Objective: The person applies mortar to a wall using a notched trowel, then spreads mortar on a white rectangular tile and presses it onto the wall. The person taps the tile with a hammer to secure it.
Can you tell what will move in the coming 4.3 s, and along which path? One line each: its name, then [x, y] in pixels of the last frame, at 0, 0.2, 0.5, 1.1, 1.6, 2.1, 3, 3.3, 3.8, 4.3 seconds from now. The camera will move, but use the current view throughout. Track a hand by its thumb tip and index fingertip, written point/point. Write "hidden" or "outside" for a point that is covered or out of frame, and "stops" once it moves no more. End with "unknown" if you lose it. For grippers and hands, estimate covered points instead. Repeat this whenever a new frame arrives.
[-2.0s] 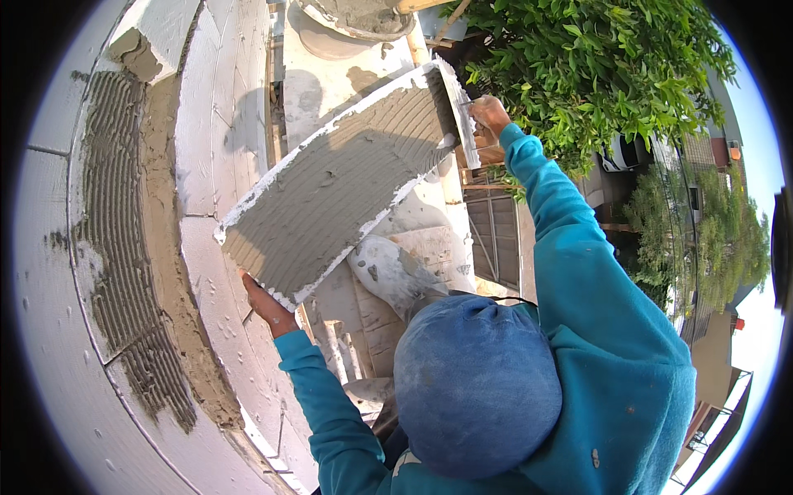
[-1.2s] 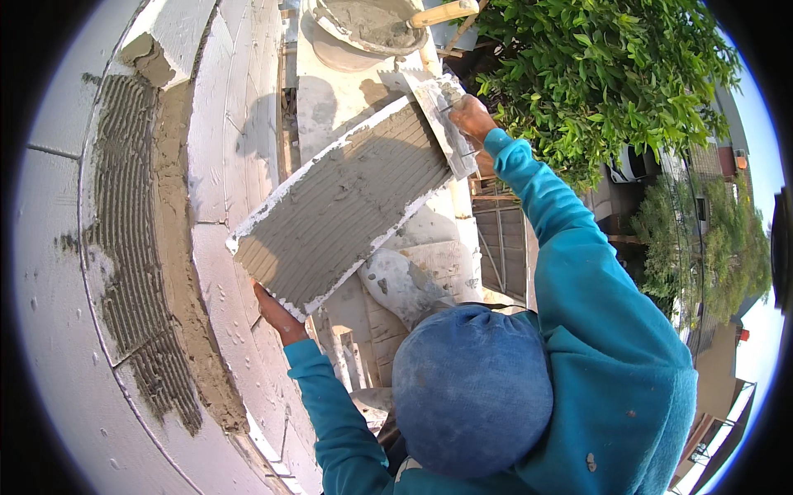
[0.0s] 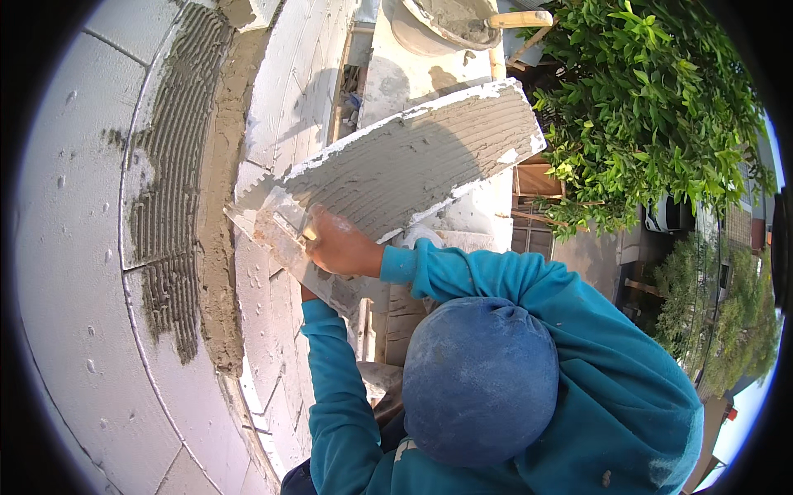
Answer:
white rectangular mortar-coated tile: [396, 167] [401, 168] [435, 136] stops
rectangular notched trowel: [292, 245] [279, 238] [381, 120] [316, 138] [266, 148] [257, 154] [391, 148] [371, 141] [402, 143] [414, 177]
pointed trowel with wooden handle: [493, 22] [493, 22] [493, 22] [493, 22] [489, 21] [545, 27] [456, 119] [449, 177] [434, 223] [507, 111]
left hand: [287, 234]/[300, 221] [287, 234]/[304, 225] [264, 225]/[280, 212] [304, 207]/[322, 181] [266, 215]/[261, 199] [259, 219]/[255, 208] [373, 205]/[376, 181] [383, 212]/[377, 187] [376, 198]/[383, 181] [379, 223]/[381, 207]
right hand: [308, 240]/[316, 215] [295, 220]/[292, 214] [403, 103]/[367, 103] [343, 126]/[326, 119] [517, 27]/[516, 19] [582, 64]/[594, 51] [482, 170]/[498, 155] [486, 202]/[487, 183] [486, 231]/[487, 218] [515, 170]/[523, 156]

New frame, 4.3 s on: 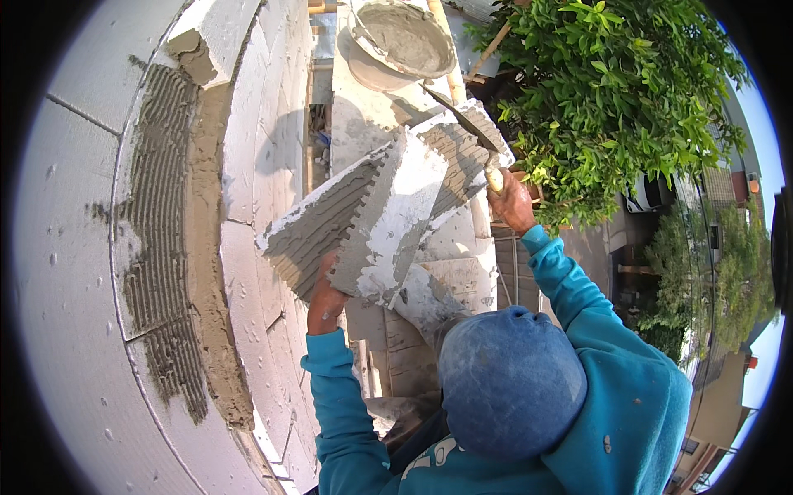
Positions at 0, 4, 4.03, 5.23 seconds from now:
rectangular notched trowel: [390, 217] [316, 209] [319, 209] [489, 147]
pointed trowel with wooden handle: [472, 134] [433, 58] stops
left hand: [364, 267]/[364, 251] [294, 277]/[290, 256] [294, 276]/[295, 254] [235, 258]/[239, 255]
right hand: [488, 190]/[493, 175] [475, 84]/[478, 70] [461, 90]/[465, 77] [499, 143]/[507, 137]

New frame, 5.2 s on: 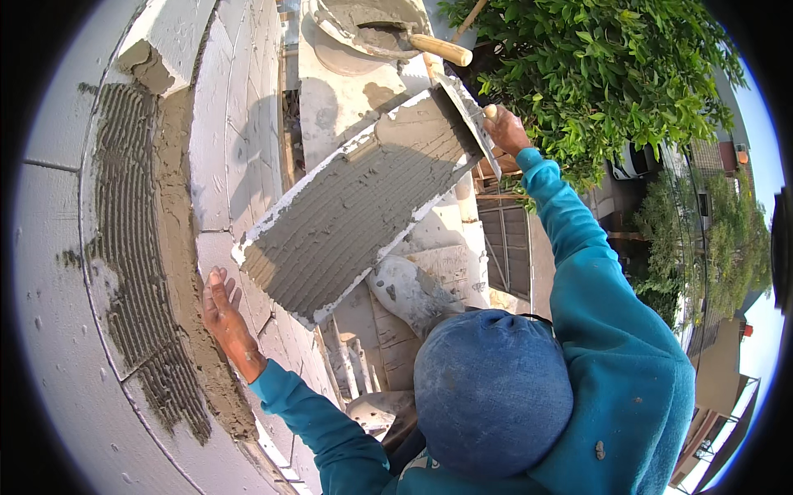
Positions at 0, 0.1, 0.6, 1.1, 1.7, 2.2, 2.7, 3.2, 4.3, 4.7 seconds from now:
white rectangular mortar-coated tile: [362, 202] [362, 202] [362, 202] [362, 202] [334, 233] [336, 210] [358, 192] [367, 193] [348, 205] [347, 217]
rectangular notched trowel: [472, 125] [459, 134] [398, 183] [342, 237] [404, 18] [388, 21] [395, 29] stops
left hand: [213, 276]/[218, 268] [219, 277]/[225, 271] [223, 279]/[240, 271] [225, 281]/[246, 272] [253, 280]/[267, 273] [255, 287]/[269, 269] [249, 290]/[263, 268] [249, 291]/[262, 274] [235, 373]/[234, 366] [245, 372]/[244, 363]
right hand: [482, 122]/[491, 114] [473, 130]/[482, 122] [419, 183]/[428, 167] [357, 251]/[363, 216] outside outside [490, 30]/[495, 19] [498, 119]/[483, 129] [480, 125]/[461, 141] [465, 106]/[465, 118]

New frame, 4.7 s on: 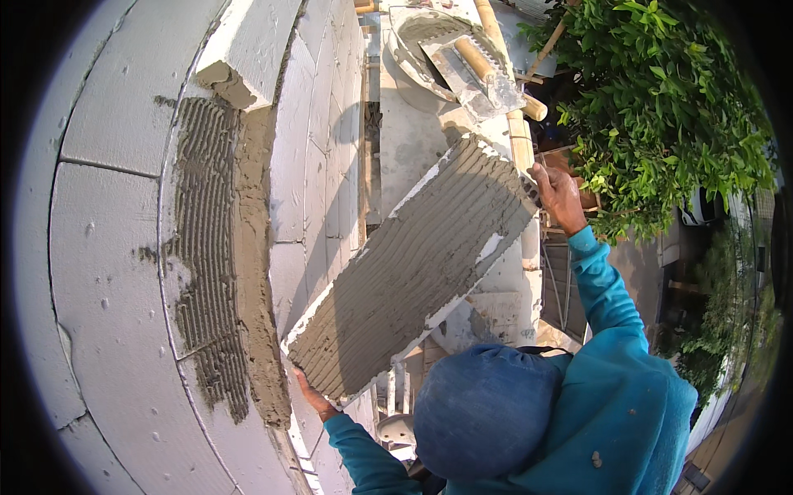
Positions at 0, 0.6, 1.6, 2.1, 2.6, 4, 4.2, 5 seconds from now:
rectangular notched trowel: [473, 72] [548, 88] hidden hidden hidden hidden hidden hidden
pointed trowel with wooden handle: [524, 101] [524, 101] [524, 101] [482, 67] [505, 71] [581, 234] [569, 191] [559, 210]
left hand: [293, 370]/[293, 360] [295, 369]/[293, 360] [304, 365]/[305, 358] [308, 361]/[318, 349] [310, 358]/[320, 346] unknown
right hand: [537, 159]/[537, 169] [574, 103]/[584, 81] [567, 121]/[566, 109] [505, 65]/[510, 59] [525, 65]/[541, 79] [592, 294]/[599, 267] [581, 252]/[589, 226] [576, 271]/[580, 246]

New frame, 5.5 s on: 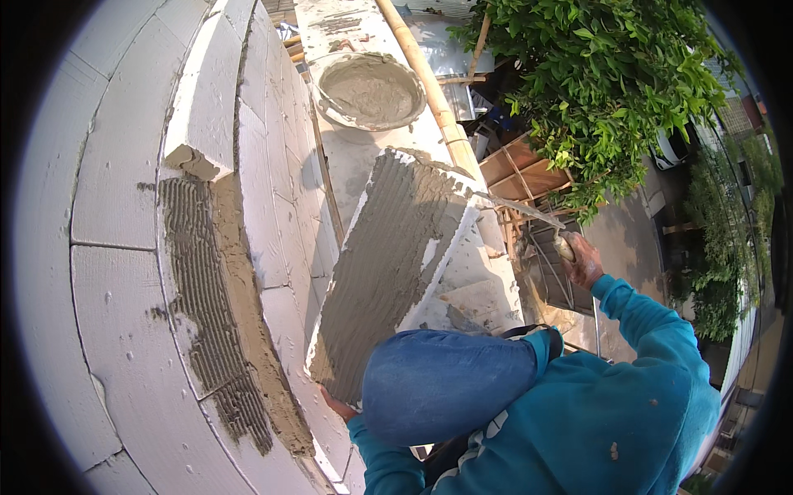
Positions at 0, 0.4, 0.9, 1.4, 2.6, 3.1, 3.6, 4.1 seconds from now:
white rectangular mortar-coated tile: hidden [392, 268] [389, 277] [387, 285] [314, 331] [381, 342] [383, 343] [390, 347]
pointed trowel with wooden handle: [527, 214] [404, 90] [397, 105] stops
right hand: [560, 255]/[560, 229] [450, 104]/[445, 83] [485, 176]/[465, 173] [468, 175]/[451, 174] [358, 188]/[346, 190] [441, 229]/[428, 229] [447, 225]/[436, 225] [431, 91]/[437, 83]

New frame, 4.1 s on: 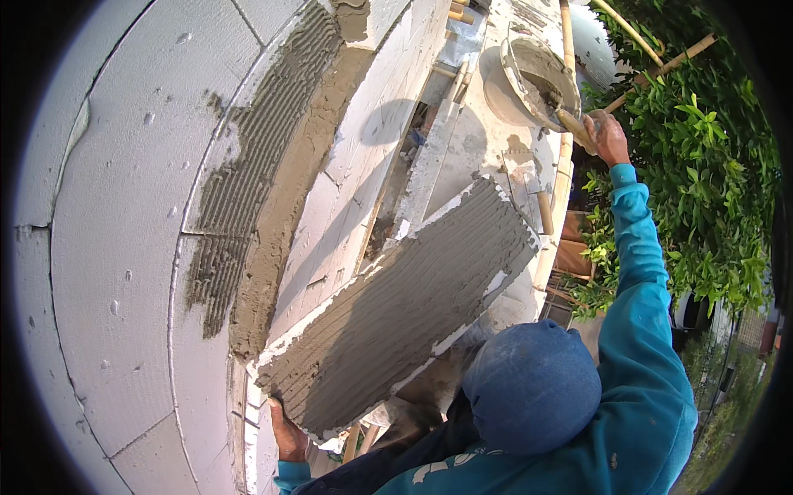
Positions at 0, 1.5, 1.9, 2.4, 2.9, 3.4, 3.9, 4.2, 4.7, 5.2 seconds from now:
white rectangular mortar-coated tile: [403, 307] [384, 324] [384, 326] [401, 305] [401, 303] [400, 306] [402, 310] [402, 309] [406, 319] [399, 332]
pointed trowel with wooden handle: [558, 110] [582, 130] [582, 130] [557, 102] [577, 101] [580, 90] [575, 119] [577, 120] [551, 147] [490, 205]
left hand: [267, 401]/[274, 383] [253, 388]/[266, 371] [253, 388]/[265, 373] [258, 384]/[269, 366] [260, 385]/[262, 370] [266, 399]/[261, 380] [268, 399]/[263, 381] [267, 398]/[267, 380] [275, 413]/[261, 396] [279, 411]/[266, 393]
right hand: [585, 123]/[592, 121] [329, 106]/[333, 101] [317, 104]/[329, 90] [554, 91]/[572, 78] [610, 118]/[614, 103] [592, 91]/[594, 88] [593, 129]/[596, 129] [597, 139]/[601, 146] [594, 165]/[597, 154] [539, 215]/[527, 198]

